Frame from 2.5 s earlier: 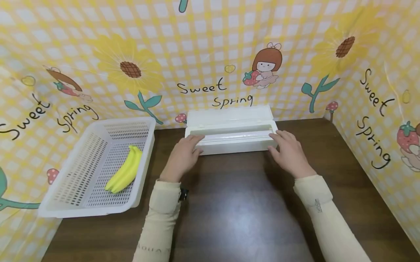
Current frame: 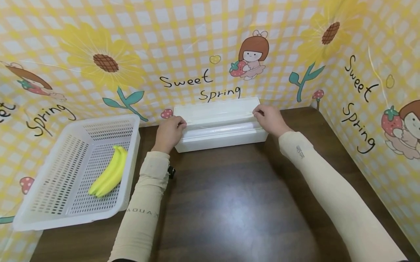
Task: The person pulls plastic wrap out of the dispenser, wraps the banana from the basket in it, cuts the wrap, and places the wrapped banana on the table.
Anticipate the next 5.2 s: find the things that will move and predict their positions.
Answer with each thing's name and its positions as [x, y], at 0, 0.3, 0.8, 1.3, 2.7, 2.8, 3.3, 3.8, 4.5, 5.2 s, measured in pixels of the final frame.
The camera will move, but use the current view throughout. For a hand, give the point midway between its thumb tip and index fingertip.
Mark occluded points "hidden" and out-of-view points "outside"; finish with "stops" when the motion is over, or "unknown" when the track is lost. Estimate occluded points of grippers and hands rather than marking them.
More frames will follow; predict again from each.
clear plastic wrap sheet: [219, 125] [219, 126] [218, 125] [218, 122] [217, 120] [217, 119] [217, 117] [216, 115] [217, 114] [217, 111]
left hand: [179, 125] [178, 124] [178, 123] [177, 122] [172, 117] [172, 117] [171, 115] [171, 112] [169, 107] [166, 103]
right hand: [246, 114] [247, 113] [246, 112] [248, 108] [248, 105] [248, 105] [248, 103] [249, 100] [249, 95] [250, 89]

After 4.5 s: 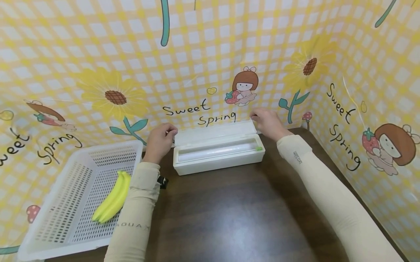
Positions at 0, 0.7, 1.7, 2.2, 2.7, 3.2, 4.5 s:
clear plastic wrap sheet: [215, 135] [215, 133] [215, 128] [215, 125] [215, 124] [214, 122] [213, 114]
left hand: [171, 131] [169, 127] [164, 120] [162, 115] [160, 112] [157, 109] [152, 94]
right hand: [243, 118] [244, 113] [244, 105] [246, 100] [246, 97] [246, 92] [250, 78]

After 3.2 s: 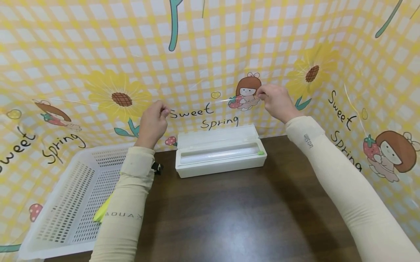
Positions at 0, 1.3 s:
left hand: [162, 111] [158, 97]
right hand: [250, 97] [254, 83]

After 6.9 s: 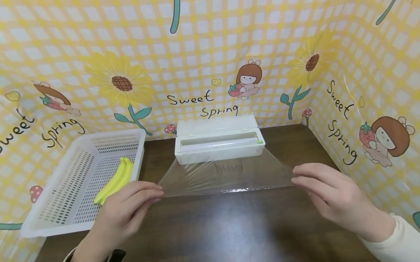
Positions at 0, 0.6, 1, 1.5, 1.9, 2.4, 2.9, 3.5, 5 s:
clear plastic wrap sheet: [224, 173] [218, 187] [219, 190] [226, 197] [224, 199] [225, 202] [226, 200] [224, 193] [224, 196]
left hand: [154, 196] [149, 205] [156, 210] [169, 229] [168, 233] [172, 240] [175, 238] [181, 222] [177, 237]
right hand: [289, 183] [264, 216] [264, 228] [275, 231] [273, 234] [273, 237] [271, 234] [258, 220] [263, 236]

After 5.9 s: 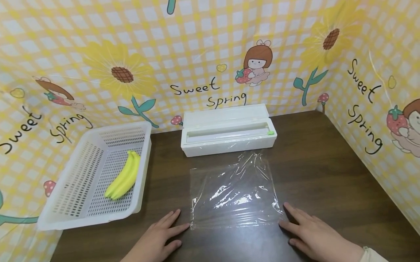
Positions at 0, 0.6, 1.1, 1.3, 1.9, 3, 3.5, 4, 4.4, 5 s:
yellow banana bunch: [125, 178] [125, 178] [125, 178] [125, 178] [125, 178] [125, 178] [128, 179] [129, 175] [129, 172] [129, 155]
left hand: [180, 231] [174, 228] [174, 228] [172, 228] [172, 222] [122, 154] [128, 177] unknown
right hand: [275, 233] [277, 194] [260, 134] [258, 130] [259, 129] unknown

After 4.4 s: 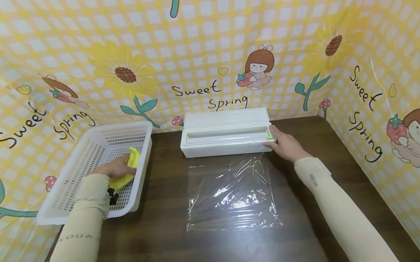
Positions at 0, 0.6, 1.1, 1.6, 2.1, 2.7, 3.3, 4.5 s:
yellow banana bunch: [128, 170] [129, 154] [139, 147] [160, 148] [184, 155] [227, 166] [238, 172] [241, 176]
left hand: [128, 163] [128, 150] [137, 147] [157, 151] [179, 155] [219, 166] [232, 171] [235, 175]

